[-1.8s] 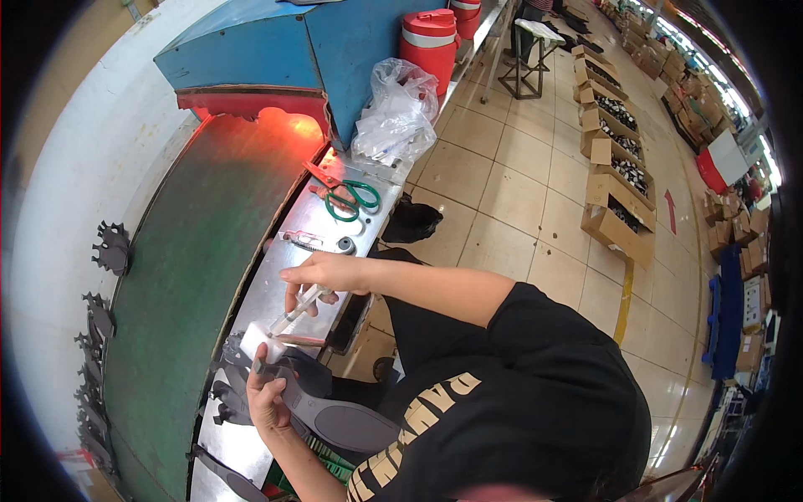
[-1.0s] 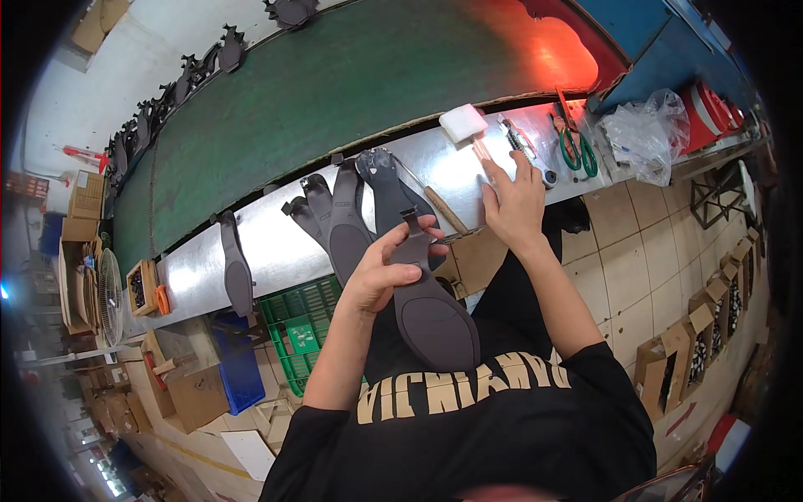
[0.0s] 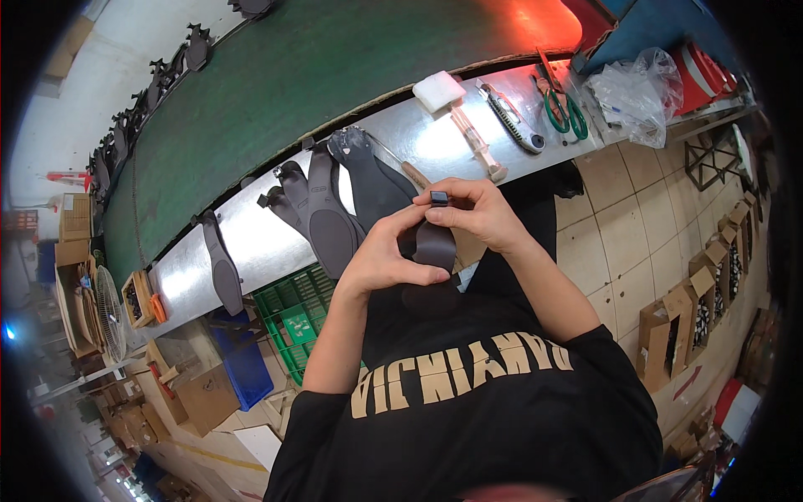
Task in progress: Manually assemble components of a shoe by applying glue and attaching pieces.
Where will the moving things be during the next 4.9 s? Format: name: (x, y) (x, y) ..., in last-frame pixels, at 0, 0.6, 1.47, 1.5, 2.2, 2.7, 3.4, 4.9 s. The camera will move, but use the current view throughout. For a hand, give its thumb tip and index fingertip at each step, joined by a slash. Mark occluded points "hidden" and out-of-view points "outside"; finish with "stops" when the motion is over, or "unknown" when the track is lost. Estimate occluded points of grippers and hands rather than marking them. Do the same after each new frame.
left hand: (443, 278)/(446, 214) (448, 278)/(446, 228) (422, 283)/(446, 219) (423, 283)/(445, 218) (435, 279)/(444, 217) (430, 281)/(446, 221) (448, 285)/(455, 227) (457, 280)/(442, 228)
right hand: (431, 217)/(421, 203) (440, 231)/(424, 204) (429, 225)/(418, 208) (429, 224)/(418, 208) (431, 222)/(423, 206) (430, 227)/(427, 199) (450, 206)/(436, 207) (475, 226)/(453, 215)

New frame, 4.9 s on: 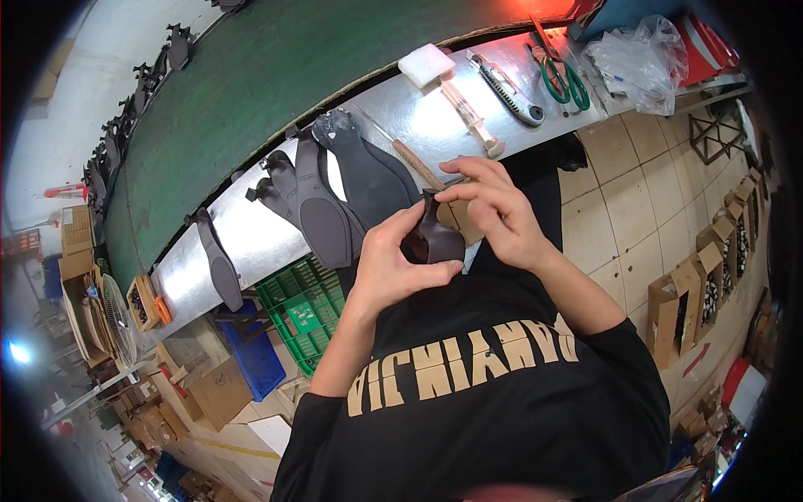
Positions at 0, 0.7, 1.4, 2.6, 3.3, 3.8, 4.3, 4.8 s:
dark gray heeled shoe sole: (440, 245) (440, 249) (437, 252) (442, 259) (438, 260) (444, 261) (441, 261) (436, 270)
left hand: (454, 265)/(436, 210) (450, 277)/(431, 210) (447, 282)/(444, 217) (448, 288)/(457, 233) (450, 277)/(449, 236) (456, 281)/(448, 239) (454, 282)/(448, 241) (447, 293)/(448, 239)
right hand: (469, 209)/(447, 196) (465, 237)/(451, 216) (509, 198)/(458, 193) (485, 177)/(449, 135) (463, 291)/(429, 233) (476, 279)/(448, 203) (485, 244)/(469, 161) (485, 202)/(473, 195)

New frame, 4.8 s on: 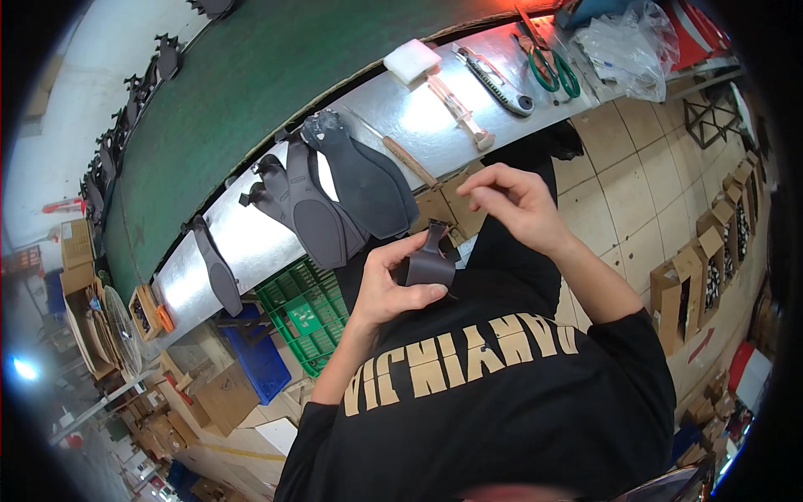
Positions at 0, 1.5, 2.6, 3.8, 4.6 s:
dark gray heeled shoe sole: (430, 266) (423, 279) (364, 236) hidden hidden
left hand: (442, 289)/(441, 235) (432, 306)/(440, 249) (324, 216)/(290, 170) (285, 238)/(270, 223) (309, 200)/(283, 182)
right hand: (477, 196)/(464, 189) (432, 232)/(427, 234) (428, 232)/(406, 216) unknown

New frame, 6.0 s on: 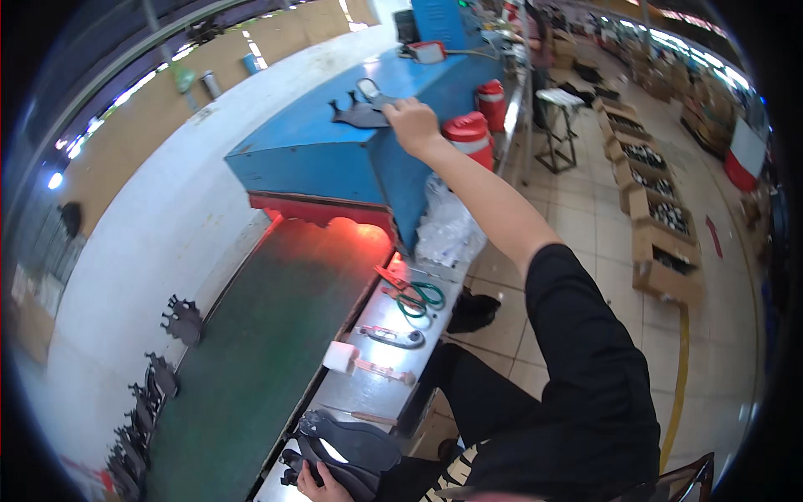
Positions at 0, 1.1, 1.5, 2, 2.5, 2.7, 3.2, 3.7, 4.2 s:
dark gray heeled shoe sole: (383, 102) (401, 99) hidden hidden hidden hidden hidden hidden hidden
dark gray heeled shoe sole: (334, 469) (334, 469) (330, 454) (324, 471) (371, 471) (373, 464) (393, 465) (394, 469) (389, 474)
left hand: (322, 460)/(308, 459) (319, 463)/(304, 461) (331, 451)/(305, 448) (324, 467)/(291, 460) (355, 457)/(323, 434) (369, 454)/(346, 431) (414, 465)/(374, 442) (418, 472)/(378, 448) (398, 469)/(383, 454)
right hand: (397, 118)/(394, 114) (406, 133)/(418, 121) (434, 329)/(430, 331) (392, 450)/(369, 435) (404, 474)/(381, 465) (409, 467)/(388, 455) (411, 447)/(397, 441) (408, 453)/(381, 449) (415, 456)/(383, 461)

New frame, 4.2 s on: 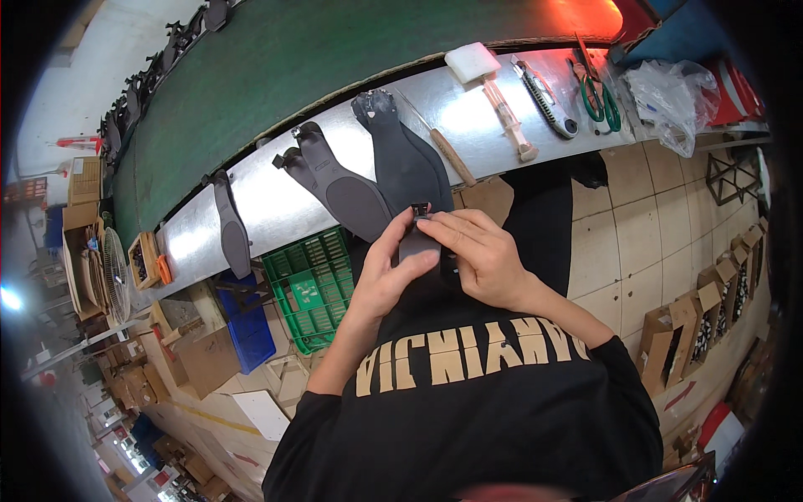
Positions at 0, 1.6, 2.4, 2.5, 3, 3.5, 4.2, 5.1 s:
dark gray heeled shoe sole: (420, 247) (418, 251) (409, 253) (409, 254) (434, 243) (434, 248) (469, 255) (464, 255)
silver and black utility knife: (546, 100) (546, 100) (532, 89) (525, 84) (501, 191) (486, 228) (505, 234) (493, 232)
left hand: (434, 250)/(424, 210) (404, 211)/(412, 199) (402, 216)/(415, 204) (405, 215)/(416, 204) (430, 210)/(439, 198) (449, 210)/(451, 195) (473, 223)/(474, 208) (467, 217)/(467, 204)
right hand: (460, 246)/(427, 224) (419, 209)/(401, 182) (547, 93)/(548, 77) (532, 91)/(539, 72) (507, 212)/(485, 161) (493, 249)/(483, 198) (502, 254)/(496, 205) (486, 248)/(485, 199)

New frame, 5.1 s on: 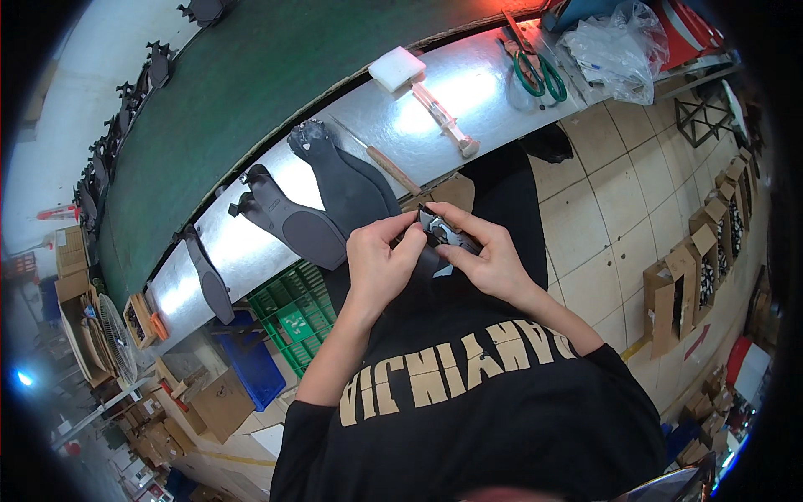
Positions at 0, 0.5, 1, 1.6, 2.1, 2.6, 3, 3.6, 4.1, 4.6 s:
dark gray heeled shoe sole: (424, 264) (426, 265) (425, 264) (383, 275) (369, 285) (383, 278) (400, 277) stops
silver and black utility knife: (449, 235) (450, 235) (442, 235) (457, 84) (399, 226) (403, 241) (418, 237) stops
left hand: (416, 227)/(416, 214) (414, 227)/(416, 214) (414, 223)/(416, 214) (368, 238)/(389, 233) (358, 244)/(379, 245) (372, 235)/(388, 231) (392, 235)/(398, 221) (389, 230)/(392, 220) stops
right hand: (443, 254)/(431, 205) (443, 253)/(431, 205) (445, 249)/(424, 209) (452, 101)/(445, 60) (413, 231)/(382, 203) (416, 253)/(385, 218) (421, 248)/(402, 211) (416, 248)/(402, 212) stops

